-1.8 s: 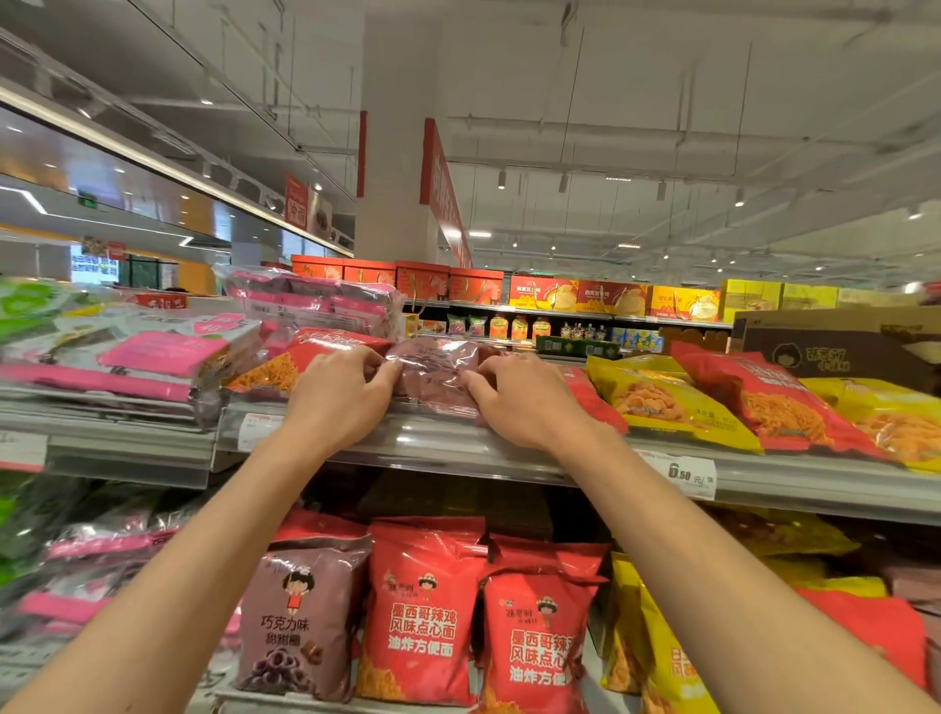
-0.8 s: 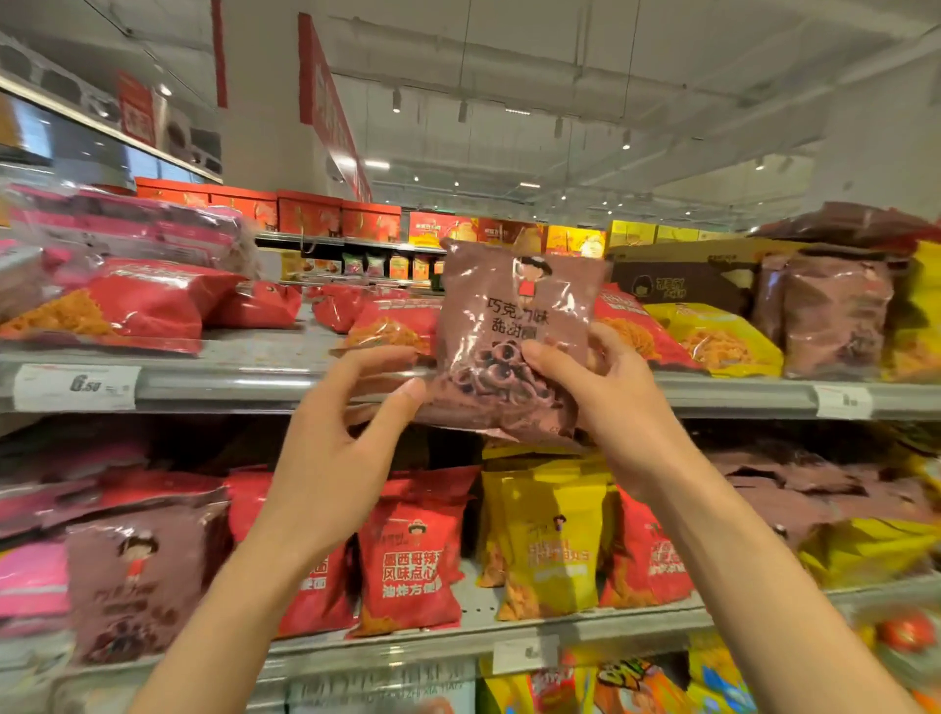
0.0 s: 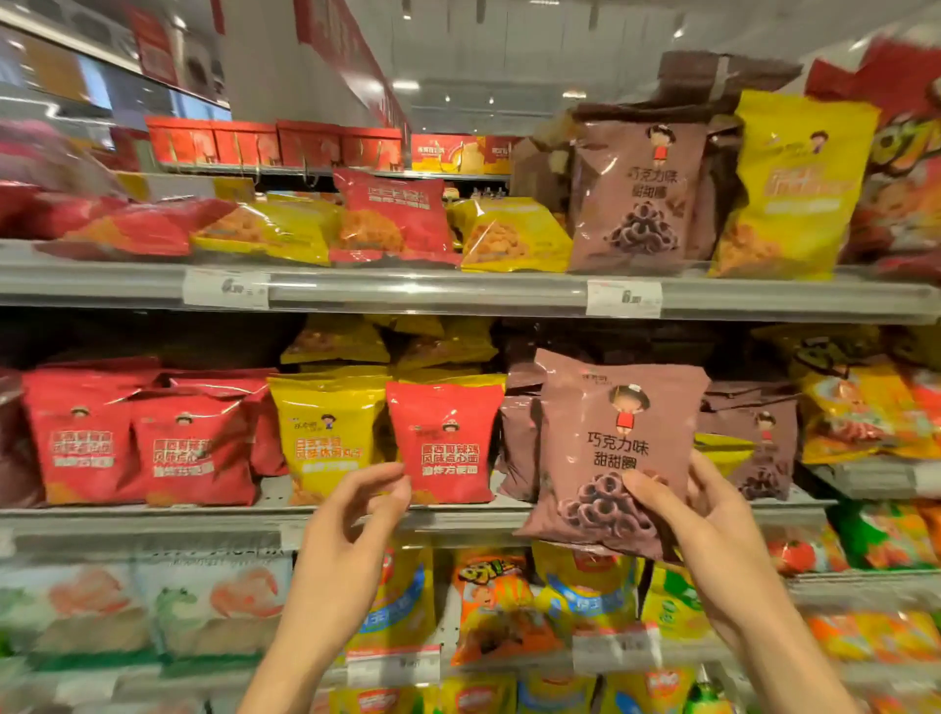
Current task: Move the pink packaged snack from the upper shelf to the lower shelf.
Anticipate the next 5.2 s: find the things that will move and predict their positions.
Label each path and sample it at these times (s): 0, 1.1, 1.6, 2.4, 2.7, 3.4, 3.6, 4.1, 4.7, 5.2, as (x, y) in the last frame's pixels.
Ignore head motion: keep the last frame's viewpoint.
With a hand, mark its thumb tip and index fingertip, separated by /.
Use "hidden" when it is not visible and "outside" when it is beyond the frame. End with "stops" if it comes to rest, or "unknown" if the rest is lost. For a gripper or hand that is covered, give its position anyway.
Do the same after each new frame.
mauve chocolate snack bag: (615, 453) (933, 299) outside (902, 189) (786, 187) (763, 195) stops
yellow noodle snack bag: (794, 184) (794, 184) (792, 186) (793, 139) (739, 163) (708, 225) (714, 272) (587, 454) (172, 525) (79, 418)
left hand: (412, 481)/(409, 468) (752, 247)/(719, 221) (801, 209)/(738, 151) (795, 140)/(765, 129) (746, 164)/(703, 136) (717, 230)/(662, 218) (710, 289)/(692, 274) (601, 491)/(528, 461) (115, 590)/(135, 560) (25, 449)/(37, 435)
right hand: (633, 485)/(636, 443) outside outside (933, 200)/(939, 175) (816, 197)/(827, 172) (868, 219)/(858, 200) (897, 276)/(893, 265) (752, 462)/(737, 450) (443, 528)/(437, 517) (307, 427)/(308, 417)

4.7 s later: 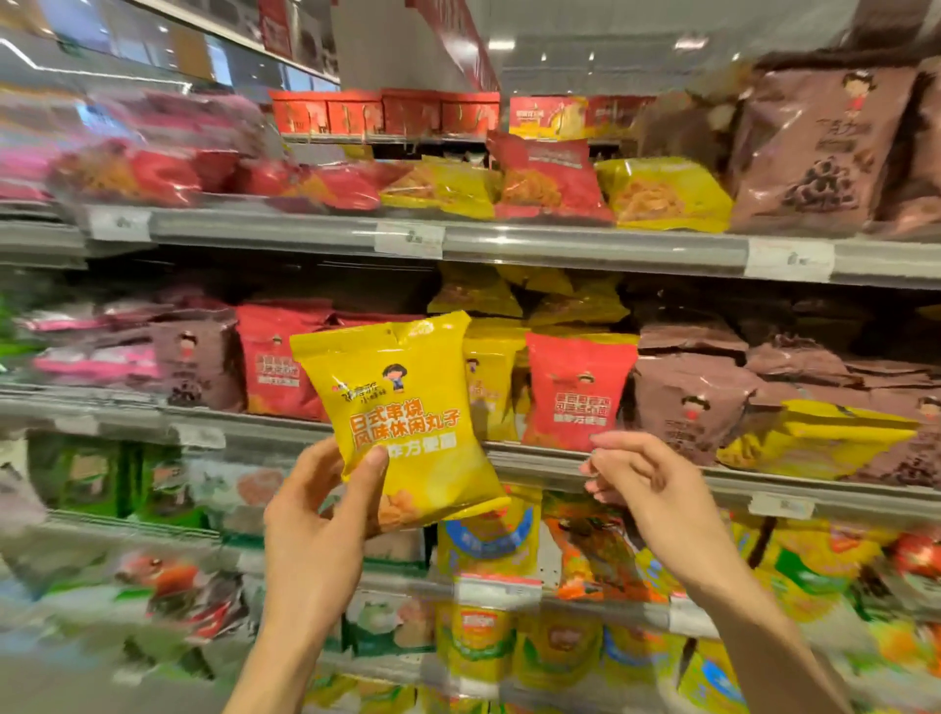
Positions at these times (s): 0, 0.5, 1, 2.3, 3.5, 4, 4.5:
yellow noodle snack bag: (400, 421) (316, 334) (276, 304) (349, 135) (551, 177) (496, 169) (496, 169)
red noodle snack bag: (547, 180) (547, 180) (547, 180) (523, 169) (636, 128) (496, 99) (300, 95)
left hand: (373, 459)/(377, 442) (289, 355)/(294, 345) (246, 322)/(254, 310) (325, 122)/(328, 125) (547, 141)/(507, 157) (437, 92)/(465, 99) (289, 80)/(296, 78)
right hand: (598, 458)/(592, 449) (473, 363)/(471, 355) (437, 344)/(436, 336) (498, 177)/(573, 164) (615, 141)/(686, 97) (477, 112)/(536, 63) (332, 84)/(326, 57)

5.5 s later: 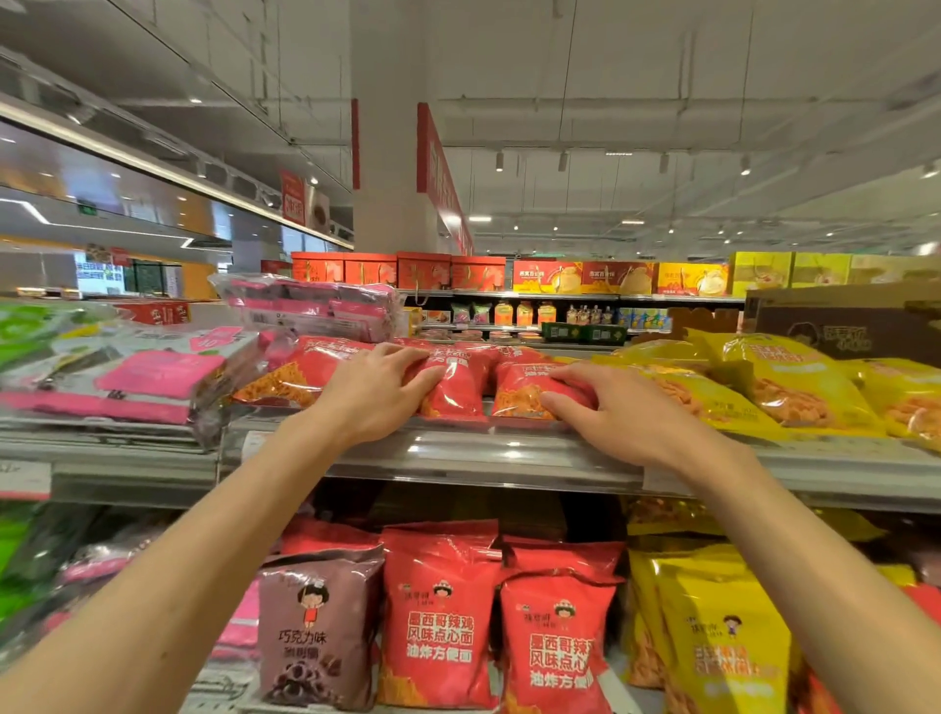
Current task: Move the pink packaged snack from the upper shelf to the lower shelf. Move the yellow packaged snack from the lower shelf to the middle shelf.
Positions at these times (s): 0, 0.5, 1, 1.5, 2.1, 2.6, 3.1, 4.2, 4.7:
red noodle snack bag: (448, 380) (429, 385) stops
mauve chocolate snack bag: (316, 626) (316, 626) (316, 626) (316, 626) (295, 621) outside outside outside outside
left hand: (443, 366)/(426, 352) (413, 358)/(405, 339) (283, 602)/(288, 583) (248, 677)/(247, 640) (229, 668)/(243, 615) outside outside outside outside
right hand: (540, 393)/(545, 371) (549, 380)/(557, 350) (507, 626)/(505, 606) (366, 663)/(380, 632) (310, 646)/(338, 617) outside outside outside outside

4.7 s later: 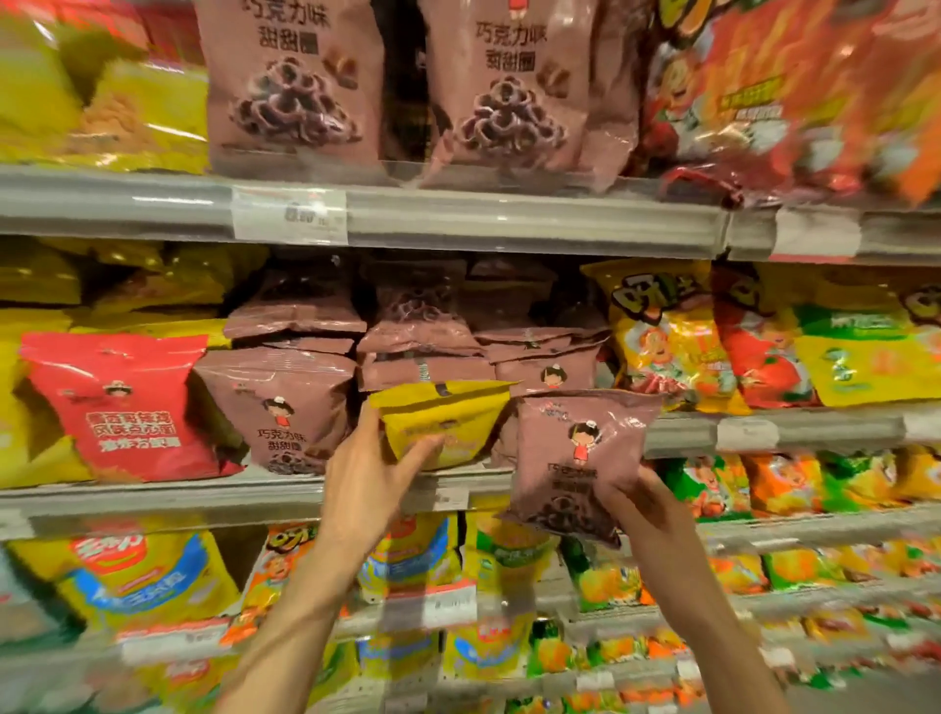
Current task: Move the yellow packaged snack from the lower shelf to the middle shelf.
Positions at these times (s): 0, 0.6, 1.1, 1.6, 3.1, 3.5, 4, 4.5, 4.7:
mauve chocolate snack bag: (576, 464) (534, 425) (457, 391) (417, 412) (382, 416) stops
yellow noodle snack bag: (438, 423) (424, 416) (327, 425) (277, 452) outside outside outside outside (72, 409)
red noodle snack bag: (122, 405) (122, 405) (122, 405) (122, 405) (122, 405) (127, 407) (113, 403) (141, 413) (192, 420)
left hand: (441, 436)/(399, 423) (414, 422)/(375, 419) (329, 430)/(284, 437) (286, 450)/(236, 467) outside outside outside outside (22, 393)/(22, 375)
right hand: (598, 485)/(594, 475) (545, 440)/(548, 430) (476, 400)/(497, 378) (429, 421)/(446, 416) (204, 469)/(223, 450) (109, 421)/(164, 401) (110, 412)/(127, 392) (142, 419)/(172, 393) (197, 423)/(223, 394)

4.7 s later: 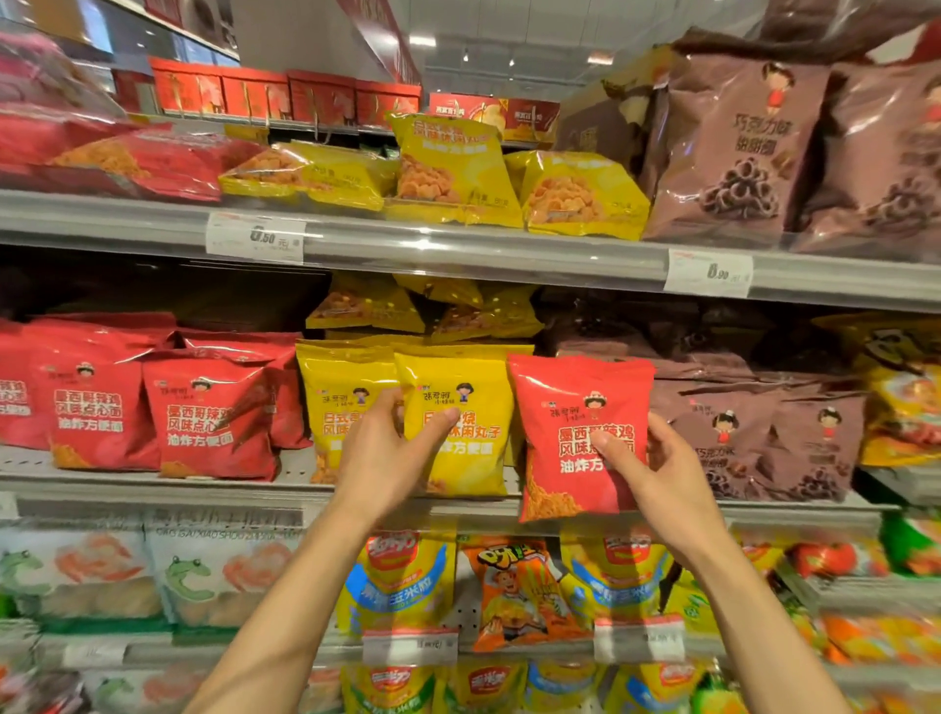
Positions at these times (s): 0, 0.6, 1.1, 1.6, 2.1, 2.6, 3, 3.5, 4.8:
yellow noodle snack bag: (459, 420) (489, 416) stops
red noodle snack bag: (579, 436) (603, 458) (588, 475) (527, 520) (408, 527) (226, 502) (66, 431) outside outside
left hand: (452, 404)/(406, 389) (487, 401)/(445, 398) (486, 430)/(446, 403) (366, 514)/(366, 503) (221, 583)/(224, 571) (79, 532)/(83, 516) outside/(1, 426) outside outside
right hand: (599, 438)/(602, 415) (620, 461)/(631, 443) (601, 478)/(607, 458) (539, 527)/(546, 495) (415, 533)/(421, 500) (210, 510)/(248, 473) (35, 435)/(88, 408) (114, 418)/(152, 394) (201, 507)/(209, 493)

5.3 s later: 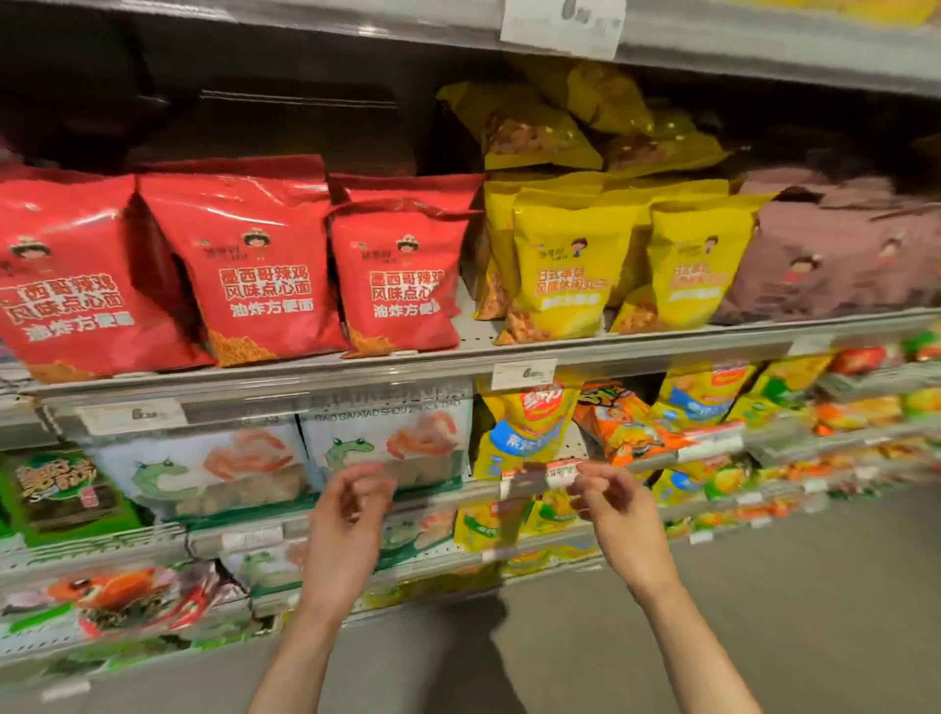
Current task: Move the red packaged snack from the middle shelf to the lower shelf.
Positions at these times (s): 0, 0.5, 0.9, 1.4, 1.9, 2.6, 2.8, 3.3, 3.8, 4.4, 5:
orange potato snack bag: (625, 423) (625, 423) (625, 423) (634, 432) (642, 444) (652, 455) (655, 462) (812, 461) outside outside outside
left hand: (385, 486)/(385, 475) (580, 457)/(583, 451) (610, 441)/(603, 431) (625, 448)/(610, 421) (638, 443)/(624, 445) (655, 475)/(627, 463) (640, 477)/(627, 462) (736, 451)/(731, 438) outside outside outside
right hand: (584, 484)/(576, 476) (722, 440)/(718, 436) (701, 424)/(693, 426) (668, 412)/(655, 416) (662, 430)/(652, 442) (679, 452)/(670, 452) (685, 462)/(682, 470) (858, 475)/(841, 469) outside outside outside

